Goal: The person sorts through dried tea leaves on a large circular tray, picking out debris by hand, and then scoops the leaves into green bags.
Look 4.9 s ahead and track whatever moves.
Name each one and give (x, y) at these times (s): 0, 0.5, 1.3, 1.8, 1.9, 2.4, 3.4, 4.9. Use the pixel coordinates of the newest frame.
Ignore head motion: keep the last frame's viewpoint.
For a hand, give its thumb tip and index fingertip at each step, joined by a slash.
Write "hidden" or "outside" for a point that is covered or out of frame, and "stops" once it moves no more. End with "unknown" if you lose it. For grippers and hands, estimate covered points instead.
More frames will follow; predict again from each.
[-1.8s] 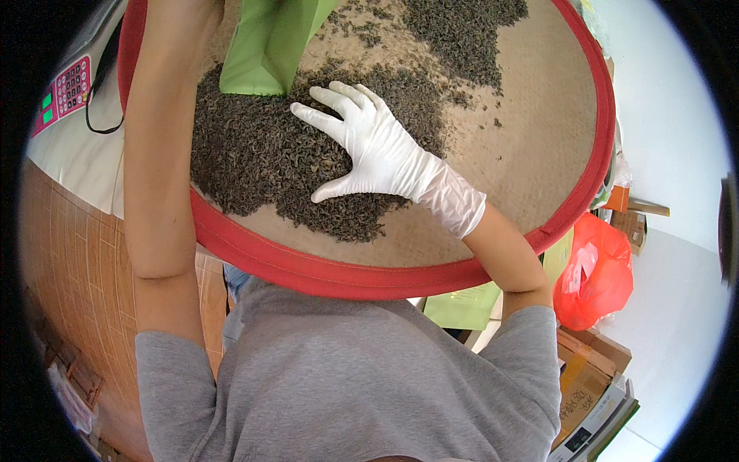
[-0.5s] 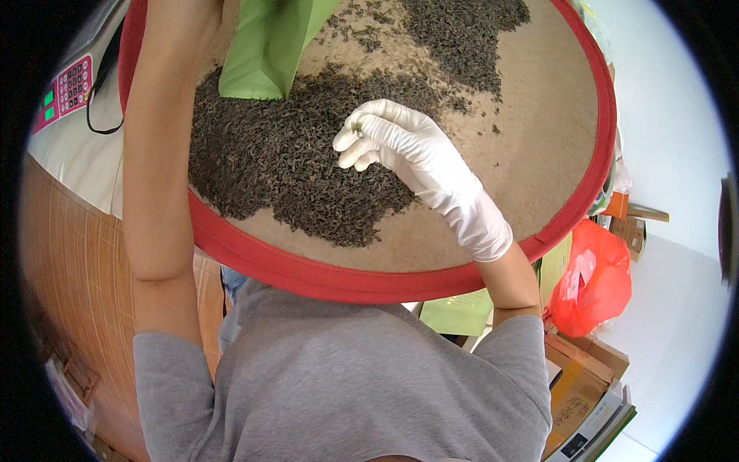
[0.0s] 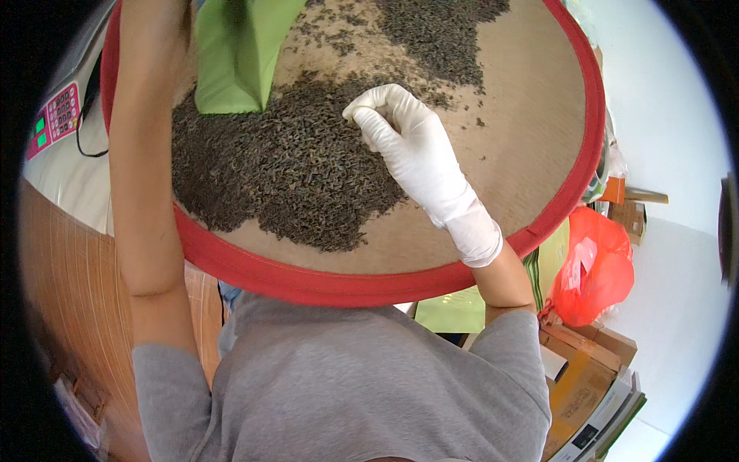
green foil-lined bag: (240, 51) (251, 22) outside (250, 35) (247, 38) (242, 40) (313, 35) (265, 45)
pile of dried tea leaves: (289, 164) (289, 164) (289, 164) (287, 163) (286, 165) (291, 170) (305, 165) (305, 165)
right hand: (355, 112)/(350, 117) (451, 113)/(441, 117) (622, 152)/(621, 145) (343, 210)/(349, 104) (310, 204)/(311, 92) (288, 188)/(276, 143) outside (389, 111)/(363, 116)

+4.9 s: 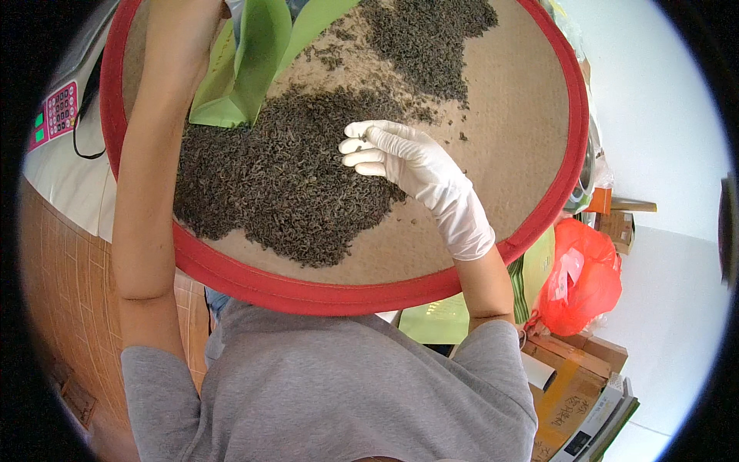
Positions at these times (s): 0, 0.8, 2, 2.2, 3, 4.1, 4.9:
green foil-lined bag: (254, 60) (250, 66) (217, 77) (224, 76) hidden (273, 38) (287, 39)
pile of dried tea leaves: (289, 176) (286, 181) (282, 188) (278, 186) (268, 187) (275, 196) (275, 196)
right hand: (372, 126)/(348, 131) (311, 160)/(298, 131) (387, 150)/(376, 129) (347, 180)/(346, 141) (306, 254)/(292, 176) outside (422, 11)/outside

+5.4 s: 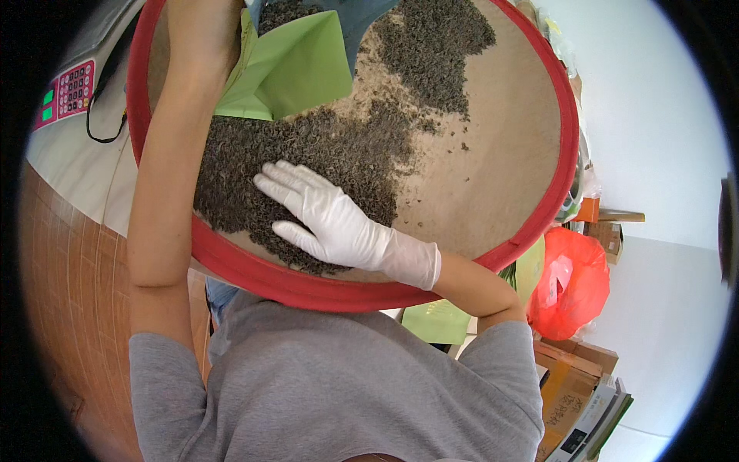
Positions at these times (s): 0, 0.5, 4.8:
green foil-lined bag: (294, 60) (283, 72) (288, 85)
pile of dried tea leaves: (306, 171) (267, 190) (292, 187)
right hand: (281, 225)/(267, 173) (288, 260)/(274, 173) (332, 204)/(319, 179)

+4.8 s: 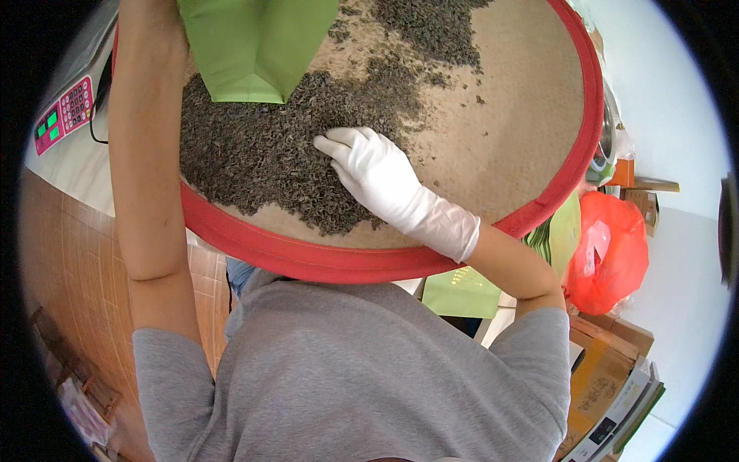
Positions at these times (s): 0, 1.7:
right hand: (337, 168)/(319, 142) (396, 182)/(378, 167)

